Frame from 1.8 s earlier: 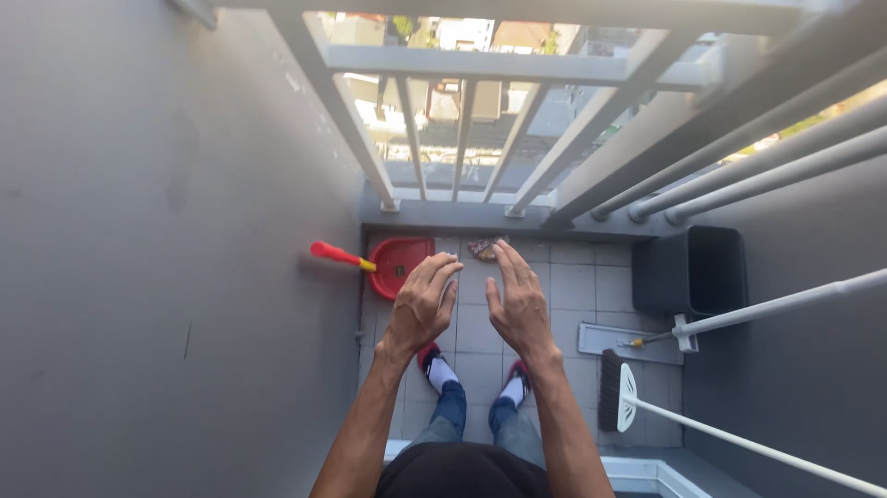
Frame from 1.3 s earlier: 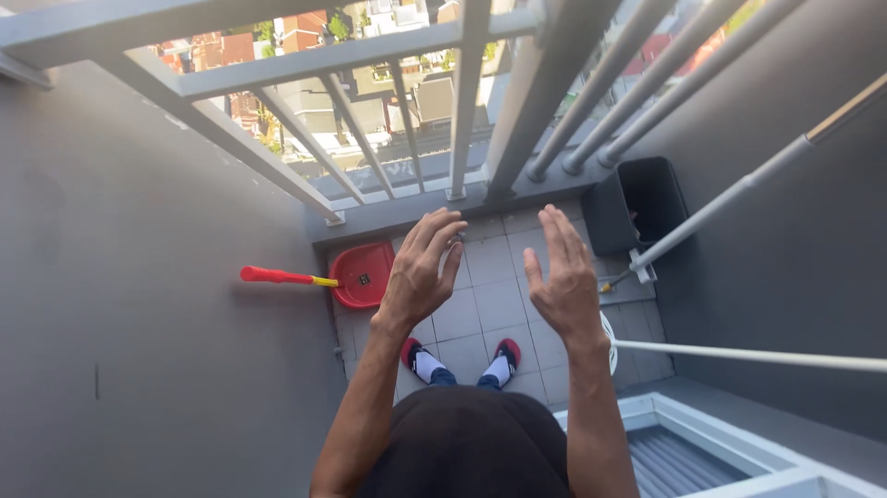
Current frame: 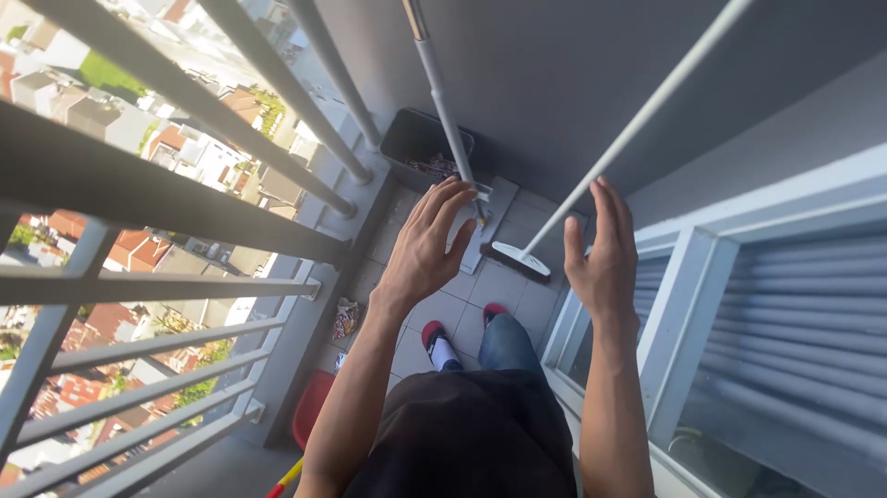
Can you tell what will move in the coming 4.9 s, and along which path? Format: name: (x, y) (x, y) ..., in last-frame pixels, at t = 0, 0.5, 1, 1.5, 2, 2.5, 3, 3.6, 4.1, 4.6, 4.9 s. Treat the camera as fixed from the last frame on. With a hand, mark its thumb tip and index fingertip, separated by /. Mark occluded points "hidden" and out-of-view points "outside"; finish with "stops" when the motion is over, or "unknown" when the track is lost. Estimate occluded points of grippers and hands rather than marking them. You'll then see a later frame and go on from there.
white broom with dark grip: (610, 155) (610, 155) (610, 155) (677, 63) (641, 107) (561, 121) (392, 217) (276, 328) (240, 388) (252, 348) (253, 335)
left hand: (477, 225)/(475, 191) (594, 151)/(599, 124) (659, 92)/(663, 62) (671, 75)/(676, 51) (660, 92)/(657, 78) (568, 107)/(565, 76) (376, 212)/(389, 180) (258, 327)/(276, 313) (225, 392)/(238, 395) (231, 359)/(241, 375) (233, 333)/(249, 346)
right hand: (574, 218)/(594, 184) (668, 142)/(703, 113) (673, 92)/(718, 60) (663, 75)/(681, 54) (621, 111)/(617, 111) (535, 130)/(540, 113) (379, 224)/(384, 192) (285, 350)/(276, 324) (269, 382)/(248, 369) (300, 330)/(311, 329) (302, 321)/(311, 323)

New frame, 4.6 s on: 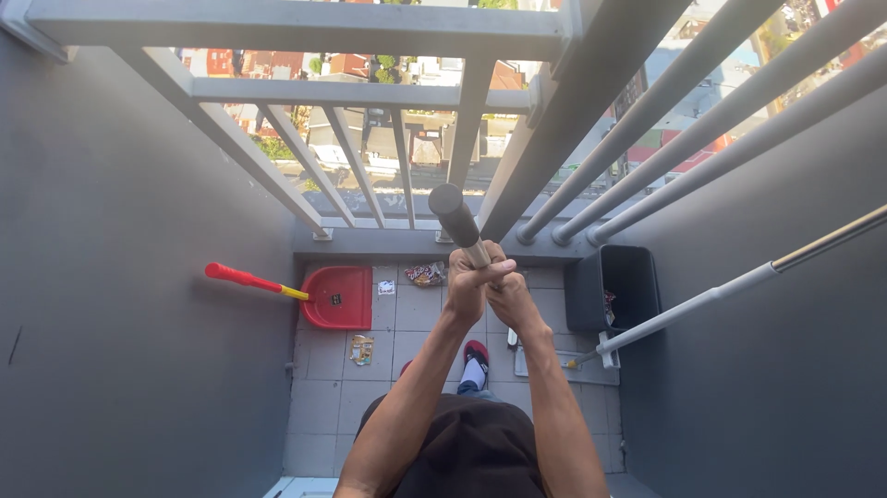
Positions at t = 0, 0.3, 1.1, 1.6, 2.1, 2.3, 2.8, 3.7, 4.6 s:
white broom with dark grip: (481, 260) (486, 253) (505, 258) (479, 255) (435, 247) (417, 250) (369, 255) (359, 262) (308, 270)
left hand: (506, 267)/(492, 278) (515, 253)/(504, 267) (528, 231)/(528, 232) (494, 207)/(488, 231) (440, 196)/(439, 221) (411, 197)/(414, 225) (359, 208)/(364, 237) (336, 220)/(330, 244) (271, 223)/(272, 247)
right hand: (487, 281)/(489, 289) (492, 278)/(491, 285) (485, 265)/(490, 269) (462, 253)/(465, 262) (422, 254)/(427, 263) (402, 256)/(407, 268) (360, 268)/(364, 274) (357, 262)/(359, 264) (315, 271)/(321, 278)

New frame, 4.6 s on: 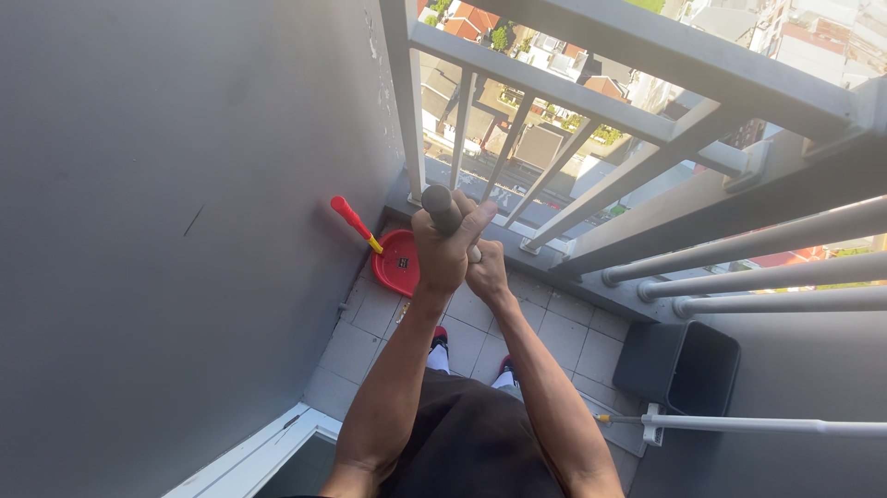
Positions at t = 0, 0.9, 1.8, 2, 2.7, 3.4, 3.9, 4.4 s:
white broom with dark grip: (471, 253) (489, 280) (500, 304) (491, 293) (440, 275) (418, 263) (429, 264) (432, 259)
left hand: (488, 206)/(478, 228) (534, 252)/(525, 271) (516, 274)/(502, 298) (510, 263)/(495, 286) (453, 241)/(437, 264) (449, 238)/(431, 260) (469, 257)/(469, 257) (471, 260)/(456, 273)
right hand: (457, 249)/(459, 258) (465, 263)/(453, 256) (486, 294)/(486, 299) (480, 285)/(481, 288) (432, 259)/(429, 261) (414, 243)/(408, 228) (402, 268)/(404, 247) (401, 272)/(424, 241)

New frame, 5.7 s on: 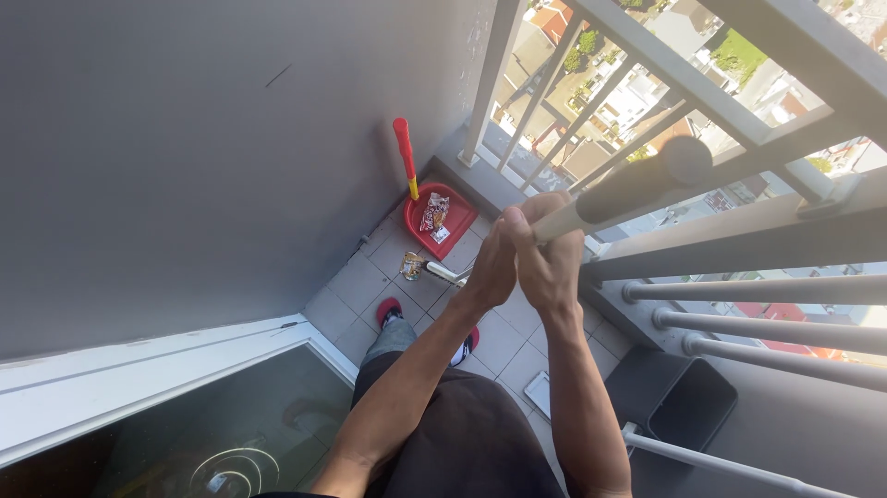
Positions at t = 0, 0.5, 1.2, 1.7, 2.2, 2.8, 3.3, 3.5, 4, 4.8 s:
white broom with dark grip: (534, 234) (515, 258) (444, 272) (465, 284) (519, 306) (549, 329) (535, 351) (519, 357) (521, 337) (574, 289)
yellow and white snack wrapper: (412, 266) (412, 266) (412, 266) (412, 266) (417, 275) (441, 297) stops
left hand: (511, 225)/(544, 213) (499, 235)/(511, 260) (454, 258)/(465, 262) (466, 263)/(459, 284) (502, 278)/(497, 297) (529, 288)/(527, 312) (556, 349)/(528, 337) (535, 336)/(515, 341) (533, 313)/(517, 331) (575, 269)/(568, 279)
right hand: (513, 214)/(515, 218) (537, 233)/(551, 217) (456, 268)/(465, 263) (496, 287)/(501, 299) (566, 307)/(568, 322) (603, 328)/(607, 341) (611, 352)/(620, 366) (595, 358)/(597, 374) (583, 319)/(601, 340) (614, 260)/(634, 279)

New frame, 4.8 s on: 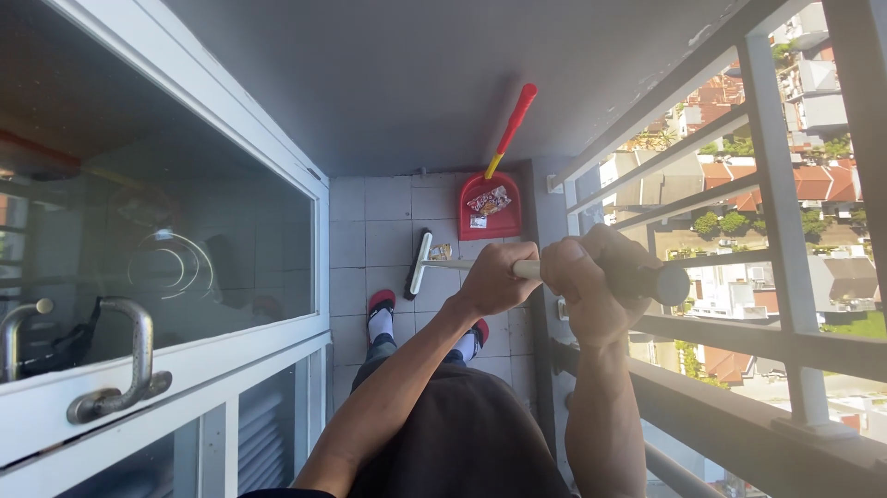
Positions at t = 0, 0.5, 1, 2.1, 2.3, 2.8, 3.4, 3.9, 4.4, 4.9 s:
white broom with dark grip: (527, 268) (557, 278) (568, 282) (549, 297) (569, 297) (610, 310) (612, 274) (596, 245) (607, 202) (604, 174)
yellow and white snack wrapper: (441, 253) (468, 263) (488, 267) stops
left hand: (544, 273)/(531, 276) (574, 280)/(564, 282) (585, 285)/(589, 283) (560, 319)/(550, 317) (576, 320)/(561, 322) (602, 321)/(589, 328) (598, 298)/(583, 299) (584, 276)/(579, 272) (618, 228)/(625, 226) (641, 171)/(636, 172)
right hand: (576, 244)/(577, 275) (596, 262)/(598, 280) (601, 264)/(607, 284) (618, 242)/(607, 268) (645, 241)/(623, 274) (668, 258)/(645, 288) (682, 217)/(653, 249) (667, 184)/(638, 210) (606, 213)/(651, 185) (568, 173)/(588, 165)

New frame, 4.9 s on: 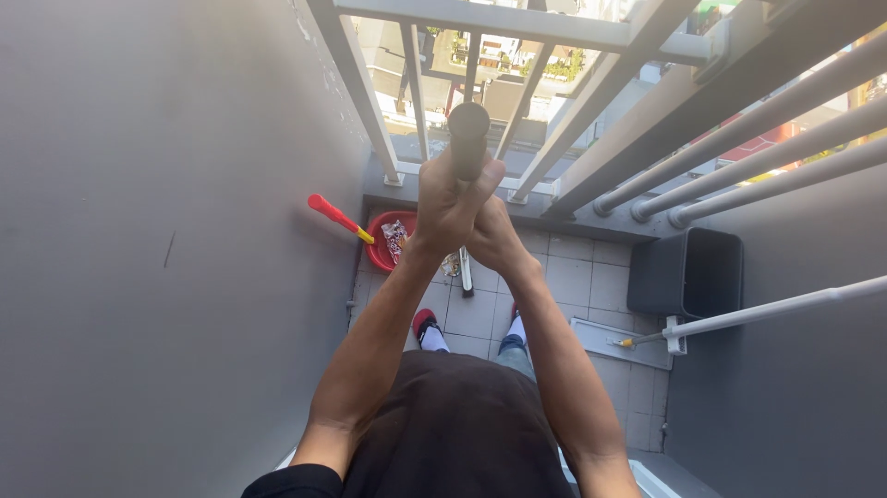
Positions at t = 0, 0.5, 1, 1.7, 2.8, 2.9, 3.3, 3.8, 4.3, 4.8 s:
white broom with dark grip: (468, 187) (436, 174) (435, 174) (470, 205) (470, 203) (460, 195) (429, 178) (411, 155) (422, 144) (425, 178)
yellow and white snack wrapper: (450, 266) (429, 257) hidden hidden hidden (415, 251) (415, 251) (415, 251) hidden hidden
left hand: (492, 167)/(489, 169) (459, 154)/(455, 162) (463, 154)/(465, 148) (475, 155)/(467, 127) (471, 150)/(470, 155) (462, 141)/(459, 148) (436, 119)/(432, 126) (430, 107)/(422, 106) (450, 98)/(442, 96) (408, 115)/(409, 125)
right hand: (447, 210)/(443, 189) (414, 201)/(415, 185) (409, 197)/(413, 174) (461, 213)/(450, 190) (458, 206)/(458, 178) (450, 199)/(449, 163) (422, 187)/(420, 164) (395, 190)/(397, 178) (397, 184)/(402, 164) (421, 190)/(420, 170)

